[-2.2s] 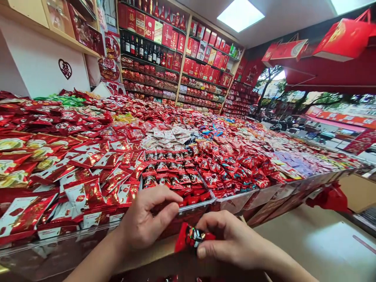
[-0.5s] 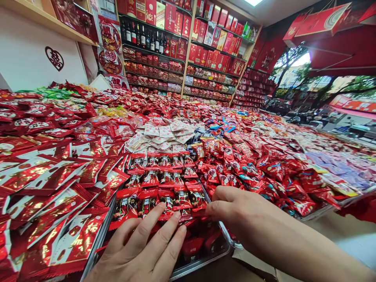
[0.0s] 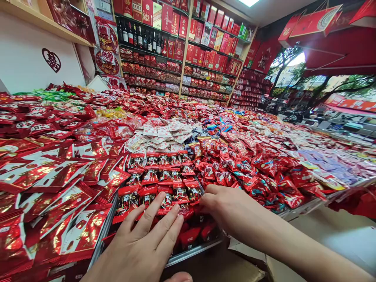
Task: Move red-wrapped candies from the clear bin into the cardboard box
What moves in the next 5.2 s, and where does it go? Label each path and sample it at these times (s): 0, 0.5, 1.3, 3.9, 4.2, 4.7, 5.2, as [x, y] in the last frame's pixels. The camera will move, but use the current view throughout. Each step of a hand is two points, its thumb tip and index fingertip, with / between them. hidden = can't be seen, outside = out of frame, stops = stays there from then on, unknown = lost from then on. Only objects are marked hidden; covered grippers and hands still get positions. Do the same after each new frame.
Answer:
left hand: [184, 275]/[184, 218] [152, 250]/[168, 221] [180, 224]/[183, 216] outside unknown
right hand: [208, 206]/[210, 215] [214, 232]/[213, 237] [202, 211]/[204, 213] outside outside unknown

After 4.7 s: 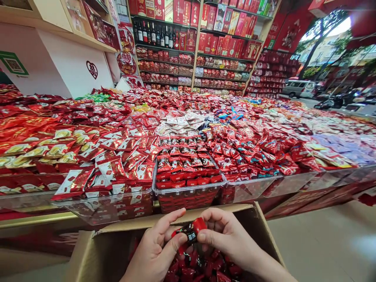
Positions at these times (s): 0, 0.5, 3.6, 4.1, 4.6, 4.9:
red and black wrapped candy: [190, 233] [171, 190] hidden hidden hidden hidden
left hand: [186, 232]/[184, 210] [155, 217]/[156, 201] unknown
right hand: [196, 235]/[200, 230] [178, 185]/[177, 186] [190, 144]/[192, 146] unknown

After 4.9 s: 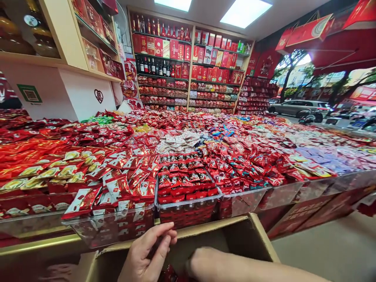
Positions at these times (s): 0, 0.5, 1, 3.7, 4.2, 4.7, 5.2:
left hand: [170, 243]/[175, 227] [184, 243]/[187, 231] [178, 230]/[176, 218] unknown
right hand: outside [191, 246]/[195, 246] [200, 255]/[188, 246] unknown

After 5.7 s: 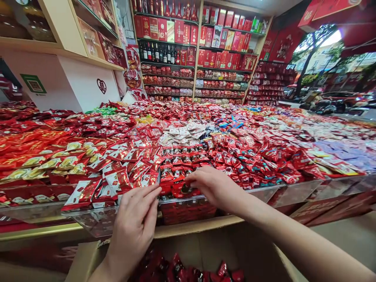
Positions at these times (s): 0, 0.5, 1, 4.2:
red and black wrapped candy: [184, 189] [174, 186] [175, 186] hidden
left hand: [157, 204]/[165, 190] [168, 186]/[177, 173] [166, 187]/[180, 169] [188, 212]/[187, 208]
right hand: [195, 182]/[186, 182] [182, 189]/[177, 189] [183, 189]/[177, 187] [215, 200]/[214, 196]

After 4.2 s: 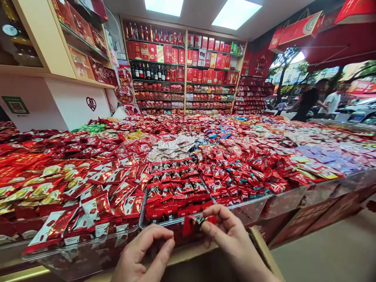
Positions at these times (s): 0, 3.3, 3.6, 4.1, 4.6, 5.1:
red and black wrapped candy: hidden [176, 265] [183, 253] [183, 254] [204, 203] [197, 204]
right hand: [201, 223]/[202, 218] [184, 261]/outside [193, 262]/[184, 266] [197, 254]/[192, 240] [213, 196]/[205, 194] [201, 202]/[196, 201]

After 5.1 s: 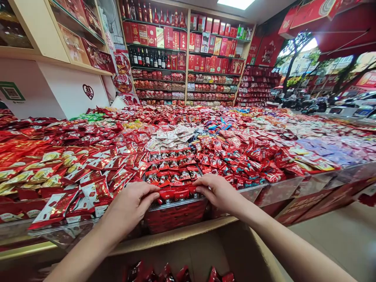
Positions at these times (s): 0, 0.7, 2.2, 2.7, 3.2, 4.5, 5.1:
left hand: [160, 193]/[162, 195] [165, 193]/[167, 193] [165, 186]/[169, 180] [156, 194]/[160, 188] [141, 198]/[146, 189] [190, 224]/[185, 202] [186, 223]/[182, 216]
right hand: [196, 189]/[192, 188] [196, 189]/[191, 187] outside unknown

